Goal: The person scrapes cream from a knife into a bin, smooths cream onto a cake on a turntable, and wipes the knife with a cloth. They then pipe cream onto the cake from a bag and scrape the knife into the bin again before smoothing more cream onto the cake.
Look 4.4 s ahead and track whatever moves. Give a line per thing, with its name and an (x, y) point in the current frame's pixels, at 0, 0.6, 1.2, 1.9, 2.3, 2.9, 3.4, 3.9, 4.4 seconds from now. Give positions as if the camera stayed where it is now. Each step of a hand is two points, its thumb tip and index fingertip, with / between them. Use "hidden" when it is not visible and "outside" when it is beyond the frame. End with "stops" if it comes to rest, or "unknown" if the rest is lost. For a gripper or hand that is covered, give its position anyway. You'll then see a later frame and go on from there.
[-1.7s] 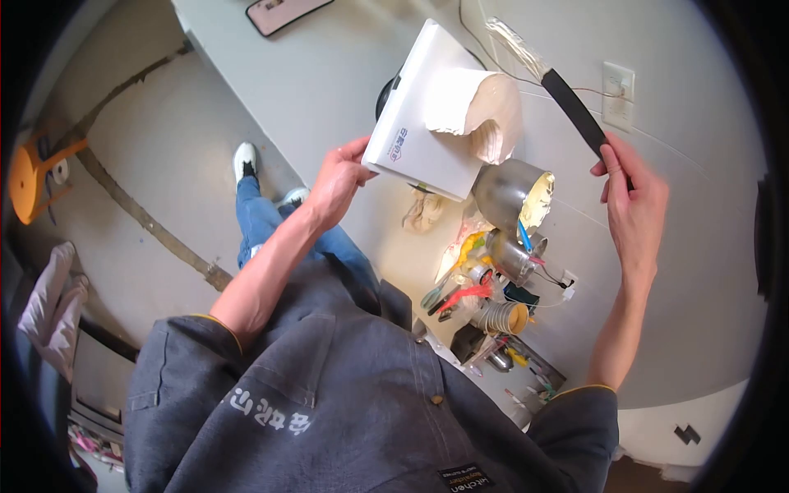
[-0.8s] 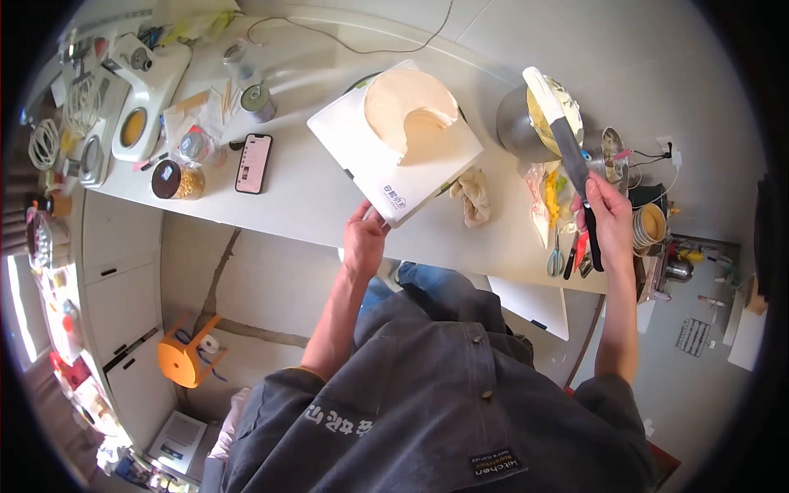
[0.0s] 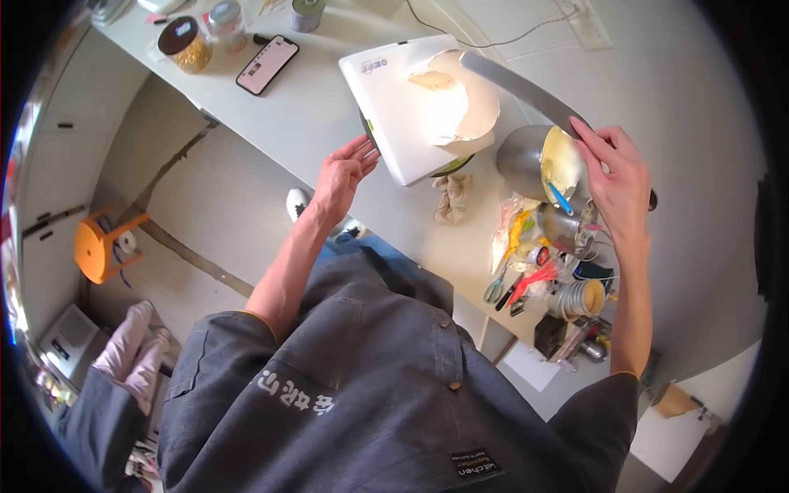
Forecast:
black-handled palette knife: (555, 111) (479, 55) (471, 43) (491, 60) (494, 75) (489, 88) (497, 98) (492, 69) (495, 70)
crescent cake on white square board: (432, 105) (419, 96) (414, 93) (415, 94) (420, 94) stops
black and green turntable: (450, 168) (361, 111) (358, 110) (359, 111) (360, 113) (361, 118) stops
right hand: (582, 144)/(577, 118) (501, 61)/(484, 52) (499, 43)/(470, 41) (508, 63)/(492, 59) (510, 80)/(502, 79) (501, 93)/(492, 88) (509, 107)/(495, 98) (504, 74)/(492, 69) (510, 76)/(497, 68)

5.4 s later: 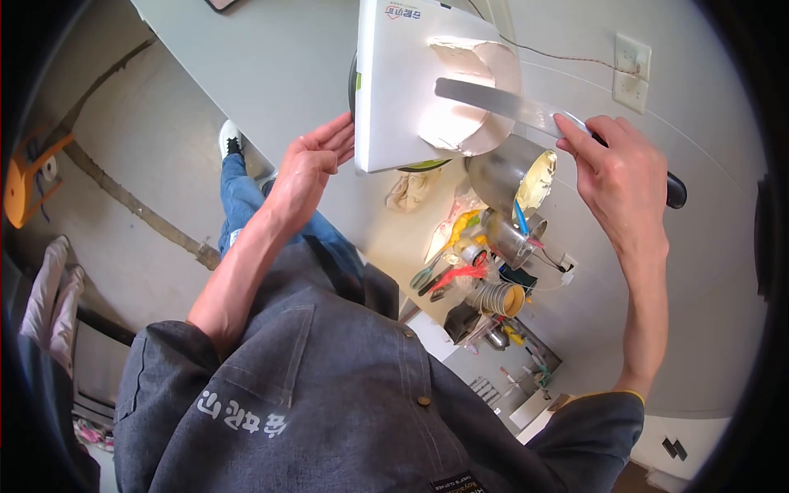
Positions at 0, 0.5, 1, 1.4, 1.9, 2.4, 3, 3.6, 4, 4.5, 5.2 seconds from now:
black-handled palette knife: (557, 122) (543, 150) (544, 142) (567, 110) (564, 79) (564, 66) (561, 100) (550, 133) (542, 142) (540, 146) (554, 121)
black and green turntable: (355, 84) (357, 66) (356, 70) (355, 70) (360, 53) (362, 52) (362, 52) hidden hidden hidden hidden
right hand: (570, 142)/(563, 123) (553, 166)/(550, 157) (555, 160)/(552, 154) (577, 131)/(567, 111) (586, 103)/(564, 75) (583, 84)/(562, 63) (576, 117)/(567, 102) (568, 150)/(559, 145) (551, 156)/(547, 149) (552, 161)/(547, 150) (567, 140)/(563, 124)

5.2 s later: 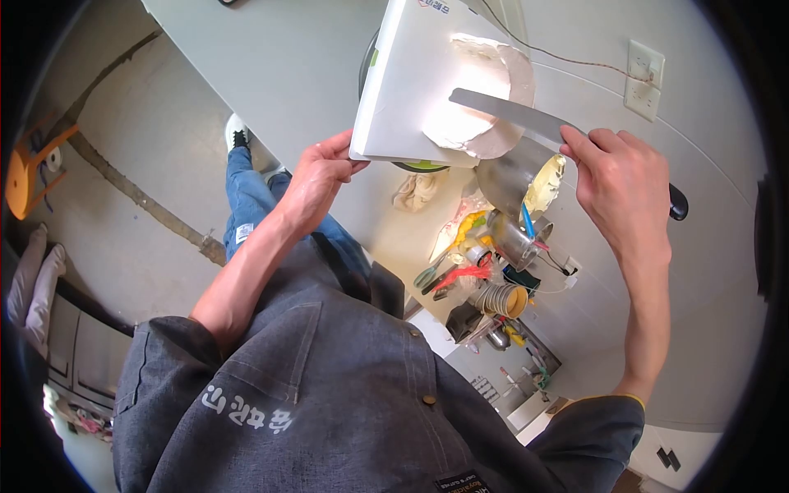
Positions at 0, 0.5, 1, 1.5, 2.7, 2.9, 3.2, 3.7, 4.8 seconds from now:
black-handled palette knife: (567, 132) (554, 117) (540, 129) (539, 133) (529, 161) (554, 112) (545, 110) (543, 118) (535, 141)
crescent cake on white square board: (452, 86) (446, 96) (444, 99) (445, 104) (438, 96) (438, 97) (437, 99) (442, 99) (444, 102)
black and green turntable: hidden (379, 135) (371, 120) (367, 105) (384, 144) (371, 62) (367, 71) (365, 75) (368, 85)
left hand: (349, 178)/(374, 131) (341, 161)/(361, 105) (339, 161)/(360, 105) (341, 161)/(362, 102) (335, 170)/(365, 119) (340, 175)/(370, 129) (342, 171)/(369, 124) (341, 177)/(370, 129) (340, 164)/(364, 117)
right hand: (579, 152)/(575, 136) (579, 146)/(558, 118) (550, 148)/(544, 132) (543, 150)/(539, 140) (541, 181)/(538, 174) (576, 150)/(569, 130) (570, 142)/(559, 122) (561, 140)/(556, 134) (551, 170)/(550, 166)

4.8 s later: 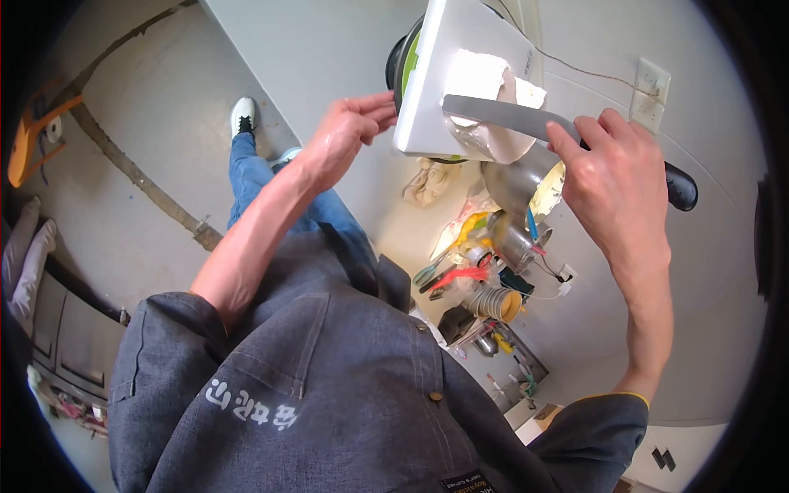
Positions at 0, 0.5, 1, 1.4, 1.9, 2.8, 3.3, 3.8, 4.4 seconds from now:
black-handled palette knife: (567, 129) (562, 131) (595, 86) (564, 120) (575, 95) (562, 126) (554, 146) (566, 97) (539, 176)
black and green turntable: (403, 68) (400, 109) (401, 102) (413, 126) (407, 52) (412, 130) (400, 77) (405, 61) (425, 23)
left hand: (369, 140)/(393, 100) (363, 141)/(394, 96) (366, 141)/(393, 101) (367, 141)/(394, 99) (367, 145)/(396, 108) (367, 134)/(391, 83) (368, 143)/(391, 94) (368, 142)/(394, 96) (365, 133)/(395, 87)
right hand: (580, 157)/(580, 153) (570, 154)/(559, 132) (613, 121)/(597, 94) (585, 149)/(575, 131) (596, 122)/(584, 108) (577, 153)/(570, 142) (572, 171)/(564, 157) (586, 119)/(576, 109) (557, 197)/(555, 192)

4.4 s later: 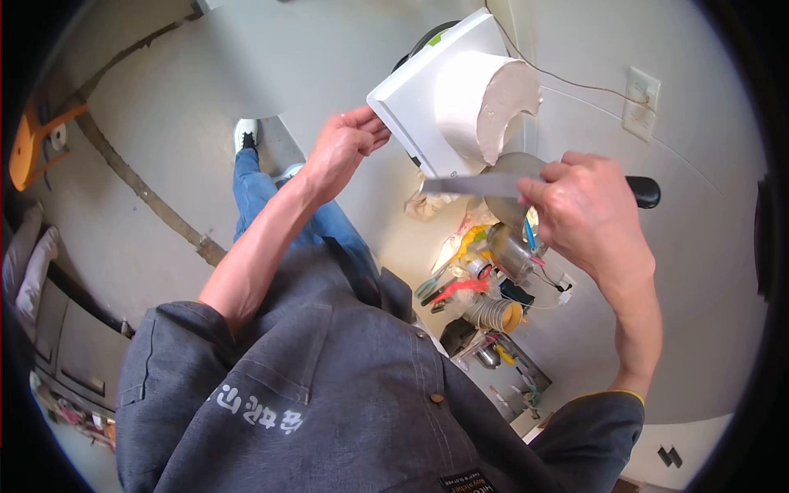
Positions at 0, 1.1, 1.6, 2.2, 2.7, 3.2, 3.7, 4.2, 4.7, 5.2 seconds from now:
black-handled palette knife: (533, 186) (488, 352) (362, 410) (267, 362) (271, 369) (291, 380) (329, 366) (377, 334) (422, 320) (443, 292)
black and green turntable: (424, 43) hidden (424, 125) stops
beige wiping cloth: (428, 202) (428, 202) (428, 202) (428, 202) (428, 202) (428, 202) (429, 194) (429, 187) (417, 219) (445, 200)
round black rubbish bin: hidden (300, 332) (300, 332) (300, 332) (299, 336) (311, 350) (311, 350) (311, 350) (311, 350) hidden
left hand: (371, 150)/(398, 107) (366, 152)/(366, 128) (285, 290)/(288, 264) (313, 318)/(310, 305) (301, 318)/(298, 313) (304, 332)/(300, 323) (304, 266)/(302, 254) (409, 220)/(435, 209) (420, 229)/(419, 218) (458, 226)/(451, 217)
right hand: (550, 205)/(547, 200) (459, 373)/(470, 362) (356, 411)/(351, 408) (262, 362)/(267, 363) (268, 369)/(268, 369) (289, 383)/(284, 376) (319, 376)/(318, 372) (364, 347)/(364, 339) (416, 326)/(404, 328) (439, 308)/(432, 319)

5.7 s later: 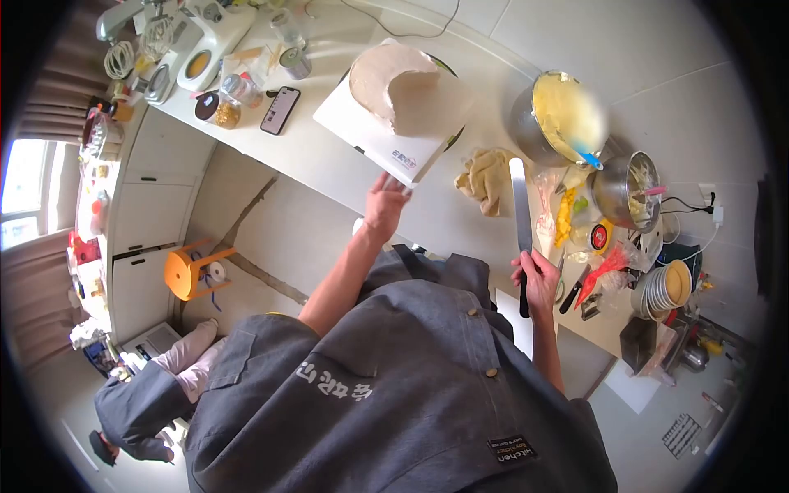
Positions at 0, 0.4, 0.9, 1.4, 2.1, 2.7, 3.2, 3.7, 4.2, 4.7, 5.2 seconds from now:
black-handled palette knife: (524, 237) (552, 184) (409, 52) (348, 58) (356, 64) (366, 83) (358, 94) (338, 81) (342, 69) (341, 62) (350, 84)
crescent cake on white square board: (394, 101) (401, 96) (393, 98) (389, 103) (390, 104) (391, 105) (383, 107) (384, 110) (379, 109) stops
black and green turntable: (455, 136) (460, 97) (399, 156) (370, 139) (371, 139) (360, 127) (391, 156) (374, 145) (352, 119) (355, 122) (386, 157)
left hand: (402, 195)/(399, 166) (347, 168)/(341, 139) (345, 171)/(354, 142) (337, 157)/(347, 137) (340, 158)/(349, 138) (329, 149)/(332, 122) (333, 164)/(344, 131) (342, 171)/(353, 143) (341, 173)/(353, 142) (345, 177)/(359, 146) (334, 169)/(344, 135)
right hand: (526, 250)/(518, 257) (552, 198)/(547, 186) (430, 58)/(413, 46) (363, 52)/(345, 58) (366, 62)/(356, 67) (377, 82)/(368, 85) (365, 102)/(368, 99) (350, 82)/(341, 83) (351, 68)/(347, 70) (348, 61)/(345, 64) (358, 86)/(354, 88)

